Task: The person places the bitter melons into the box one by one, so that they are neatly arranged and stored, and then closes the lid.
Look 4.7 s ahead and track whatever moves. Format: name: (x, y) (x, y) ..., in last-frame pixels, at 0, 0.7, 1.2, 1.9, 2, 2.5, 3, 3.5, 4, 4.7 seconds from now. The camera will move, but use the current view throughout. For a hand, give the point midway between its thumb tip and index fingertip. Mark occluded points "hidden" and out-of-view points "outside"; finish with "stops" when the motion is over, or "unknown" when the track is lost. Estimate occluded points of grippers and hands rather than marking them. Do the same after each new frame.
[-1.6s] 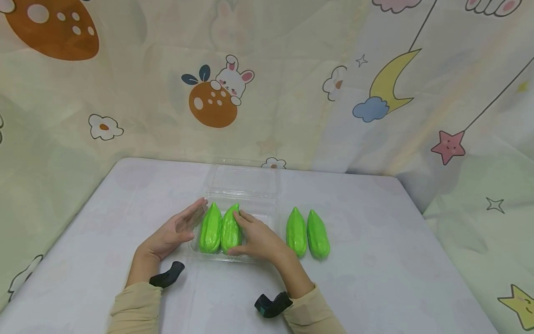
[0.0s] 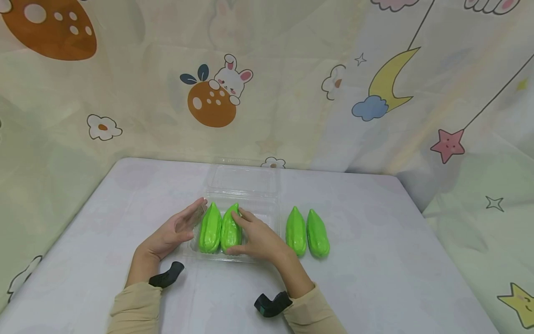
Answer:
right hand: (230, 232) (229, 232) (231, 229) (236, 226) (237, 225) (245, 221) (254, 218) (274, 211) (297, 207) (322, 208)

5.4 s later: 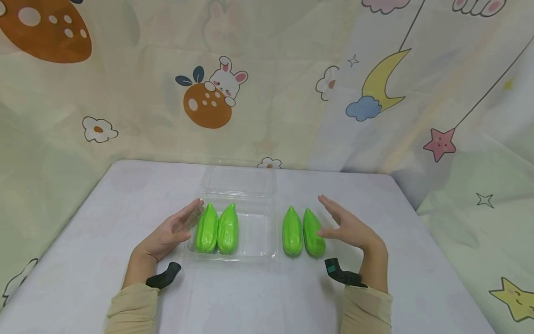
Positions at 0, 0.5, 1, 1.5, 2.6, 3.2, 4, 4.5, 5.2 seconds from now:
right hand: (321, 215) (321, 226) (320, 233) (319, 235) unknown

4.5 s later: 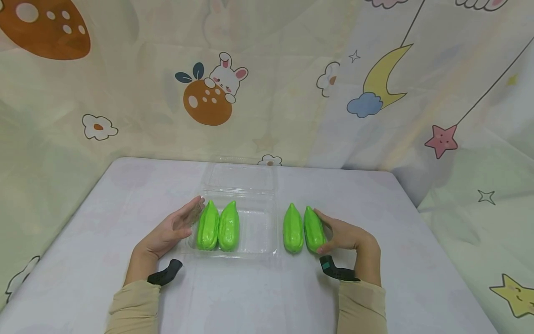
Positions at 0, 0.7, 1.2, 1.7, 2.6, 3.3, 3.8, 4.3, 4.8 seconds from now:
green bitter melon: (314, 230) (315, 228) (315, 225) (315, 222) (313, 220) (311, 218) (309, 217) (304, 215) (299, 214)
right hand: (317, 231) (318, 230) (319, 226) (319, 224) (317, 223) (315, 221) (312, 219) (307, 218) (302, 217)

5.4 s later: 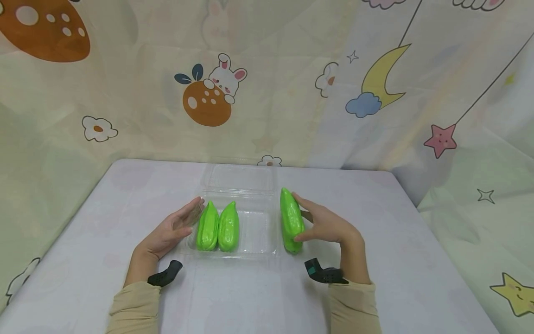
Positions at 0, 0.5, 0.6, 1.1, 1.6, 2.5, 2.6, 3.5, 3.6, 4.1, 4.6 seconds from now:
green bitter melon: (292, 214) (286, 214) (286, 214) (282, 214) (276, 213) (264, 215) (263, 215) (253, 217) (253, 218) (251, 220) (250, 223)
right hand: (295, 217) (289, 217) (289, 218) (286, 217) (279, 217) (266, 218) (265, 218) (255, 220) unknown

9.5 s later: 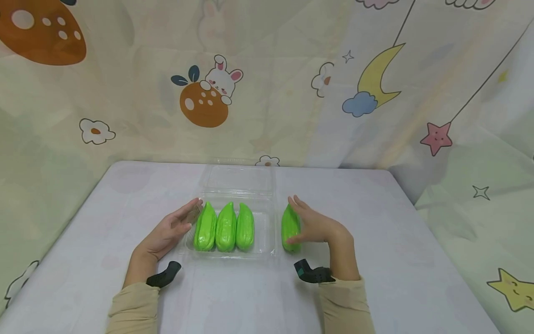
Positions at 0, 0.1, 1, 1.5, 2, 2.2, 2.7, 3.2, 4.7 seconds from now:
green bitter melon: (290, 229) (290, 229) (291, 228) (291, 228) (291, 228) (291, 228) (292, 224) (292, 218) (265, 218)

